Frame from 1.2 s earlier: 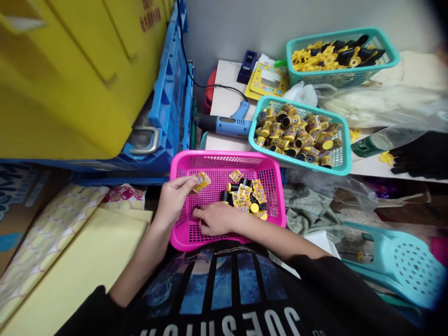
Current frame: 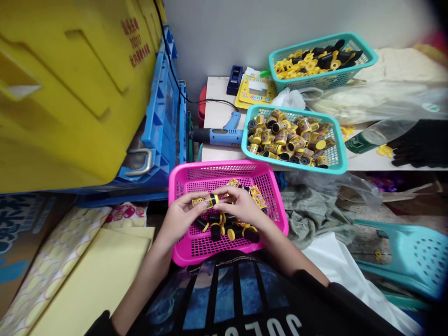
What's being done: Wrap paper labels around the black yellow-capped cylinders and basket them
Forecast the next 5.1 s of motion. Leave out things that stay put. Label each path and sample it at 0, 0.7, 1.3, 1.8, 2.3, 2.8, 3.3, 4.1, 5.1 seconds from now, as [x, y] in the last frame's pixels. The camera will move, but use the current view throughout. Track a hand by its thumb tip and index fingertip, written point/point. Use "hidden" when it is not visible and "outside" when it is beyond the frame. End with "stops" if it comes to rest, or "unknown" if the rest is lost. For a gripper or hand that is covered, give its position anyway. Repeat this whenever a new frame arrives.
pink plastic basket: [227, 211] [227, 211] [221, 219] [213, 210] [214, 216] stops
yellow printed paper label: [202, 202] [204, 211] hidden hidden hidden hidden hidden hidden hidden
black yellow-capped cylinder: [211, 200] [212, 210] hidden hidden hidden hidden hidden hidden hidden
yellow printed paper label: hidden hidden hidden hidden [240, 194] [236, 194] [212, 192] [191, 194] [197, 208]
black yellow-capped cylinder: hidden hidden hidden hidden hidden hidden hidden [192, 233] [213, 200]
left hand: [210, 203]/[208, 194] [217, 214]/[213, 200] [180, 207]/[168, 191] [171, 209]/[166, 188] [199, 203]/[204, 195] [220, 201]/[222, 190] [216, 197]/[209, 177] [182, 193]/[184, 189] [191, 204]/[195, 198]
right hand: [215, 208]/[212, 196] [229, 194]/[210, 197] [315, 144]/[321, 135] [233, 199]/[234, 194] [247, 188]/[245, 191] [240, 192]/[241, 195] [214, 197]/[213, 176] [191, 239]/[194, 226] [218, 205]/[215, 192]

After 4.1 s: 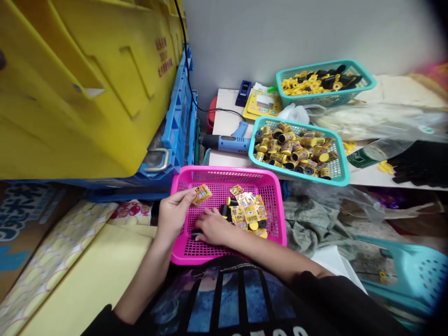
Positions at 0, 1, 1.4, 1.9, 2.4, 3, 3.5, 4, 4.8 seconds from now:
yellow printed paper label: [201, 194] [207, 207] [209, 204] [206, 211] [204, 212] hidden hidden hidden hidden
black yellow-capped cylinder: [197, 234] [224, 200] [220, 202] [212, 210] [213, 211] hidden hidden hidden hidden
yellow printed paper label: hidden hidden hidden hidden hidden hidden hidden [218, 202] [204, 197]
left hand: [194, 191]/[195, 189] [203, 202]/[206, 198] [213, 206]/[213, 194] [221, 217]/[218, 201] [214, 211]/[216, 196] [208, 197]/[210, 187] [208, 197]/[211, 192] [214, 202]/[209, 190] [199, 197]/[199, 193]
right hand: [196, 240]/[199, 227] [229, 204]/[225, 193] [222, 210]/[221, 197] [222, 204]/[208, 200] [231, 200]/[214, 199] [260, 176]/[265, 164] [222, 219]/[221, 222] [218, 204]/[219, 207] [214, 224]/[210, 217]

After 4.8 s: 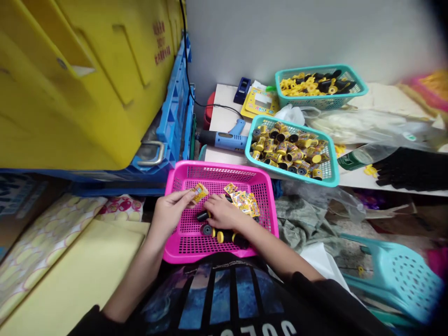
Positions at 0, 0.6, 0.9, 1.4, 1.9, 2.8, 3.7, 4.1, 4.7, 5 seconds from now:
yellow printed paper label: [199, 193] [201, 197] [201, 199] [201, 198] [200, 205] hidden hidden hidden hidden hidden
black yellow-capped cylinder: [203, 216] [217, 194] [217, 196] [211, 196] [209, 203] hidden hidden hidden hidden hidden
yellow printed paper label: hidden hidden hidden hidden hidden hidden [243, 198] [246, 191] [223, 179] [215, 183]
left hand: [195, 193]/[194, 189] [198, 197]/[200, 192] [198, 196]/[200, 190] [203, 196]/[203, 187] [214, 210]/[211, 196] [208, 198]/[209, 186] [212, 200]/[215, 194] [213, 201]/[216, 196] [219, 183]/[213, 174] [220, 188]/[208, 168]
right hand: [208, 221]/[205, 214] [222, 201]/[220, 188] [221, 203]/[221, 191] [213, 202]/[212, 190] [219, 200]/[197, 195] [308, 143]/[321, 134] [240, 189]/[241, 192] [250, 191]/[248, 193] [222, 185]/[223, 187] [219, 183]/[223, 192]

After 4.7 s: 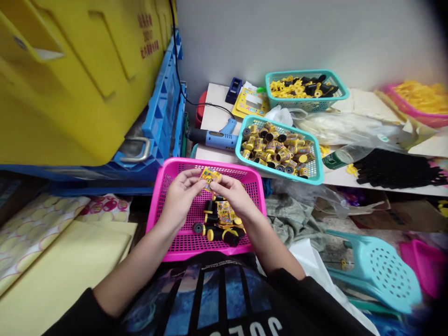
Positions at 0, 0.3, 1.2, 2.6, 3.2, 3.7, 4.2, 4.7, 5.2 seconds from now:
yellow printed paper label: [210, 176] [203, 180] [195, 186] [198, 190] [196, 195] [198, 200] [197, 198] [201, 196] hidden
black yellow-capped cylinder: hidden hidden [219, 174] [211, 187] [203, 194] [203, 199] [201, 197] [204, 197] hidden
left hand: [207, 181]/[201, 172] [207, 186]/[197, 165] [187, 184]/[190, 181] [193, 186]/[196, 183] [209, 201]/[206, 187] [211, 206]/[207, 195] [210, 204]/[207, 193] [208, 200]/[211, 190] [187, 187]/[187, 175]
right hand: [210, 182]/[211, 184] [207, 180]/[211, 189] [217, 179]/[217, 169] [212, 187]/[215, 182] [216, 188]/[198, 183] [213, 197]/[203, 191] [212, 194]/[195, 186] [210, 194]/[200, 184] [290, 150]/[303, 139]

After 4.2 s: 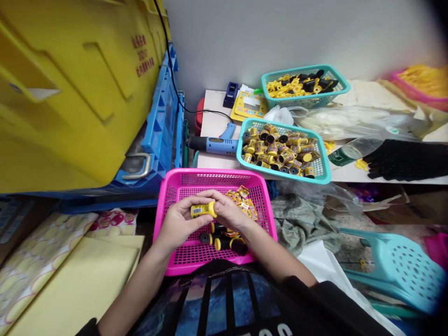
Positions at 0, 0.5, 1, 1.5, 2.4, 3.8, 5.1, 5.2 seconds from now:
yellow printed paper label: hidden hidden hidden [234, 211] [211, 206] [207, 205] [203, 213] [205, 212]
black yellow-capped cylinder: hidden hidden hidden hidden hidden [219, 202] [208, 212] [209, 211]
left hand: [214, 216]/[210, 204] [212, 211]/[214, 201] [190, 199]/[189, 186] [191, 203]/[189, 194] [216, 212]/[210, 197] [202, 204]/[203, 198] [220, 216]/[214, 202] [221, 215]/[215, 202]
right hand: [215, 207]/[198, 198] [213, 206]/[202, 195] [293, 153]/[305, 141] [237, 215]/[238, 213] [215, 199]/[221, 212] [218, 202]/[219, 198] [215, 205]/[210, 202] [221, 200]/[210, 202]

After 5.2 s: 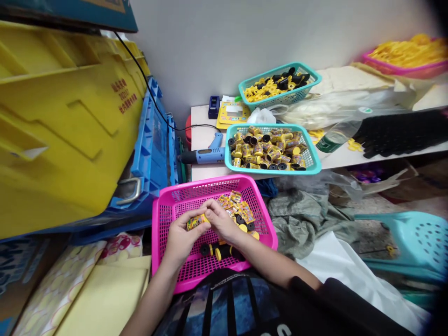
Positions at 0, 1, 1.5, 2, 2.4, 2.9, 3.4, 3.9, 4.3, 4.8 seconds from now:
yellow printed paper label: hidden hidden [218, 233] [218, 233] [227, 240] [235, 226] [226, 217] [221, 216] [223, 218] [218, 216]
black yellow-capped cylinder: hidden hidden hidden [250, 240] [267, 242] [257, 226] [237, 221] [236, 208] [233, 214] [224, 216]
right hand: [208, 208]/[201, 211] [231, 217]/[229, 215] [225, 260]/[233, 244] [254, 235]/[249, 231] [277, 240]/[271, 234] [262, 218]/[255, 213] [225, 219]/[229, 223] [239, 207]/[235, 197] [236, 211]/[235, 209] [229, 215]/[224, 209]

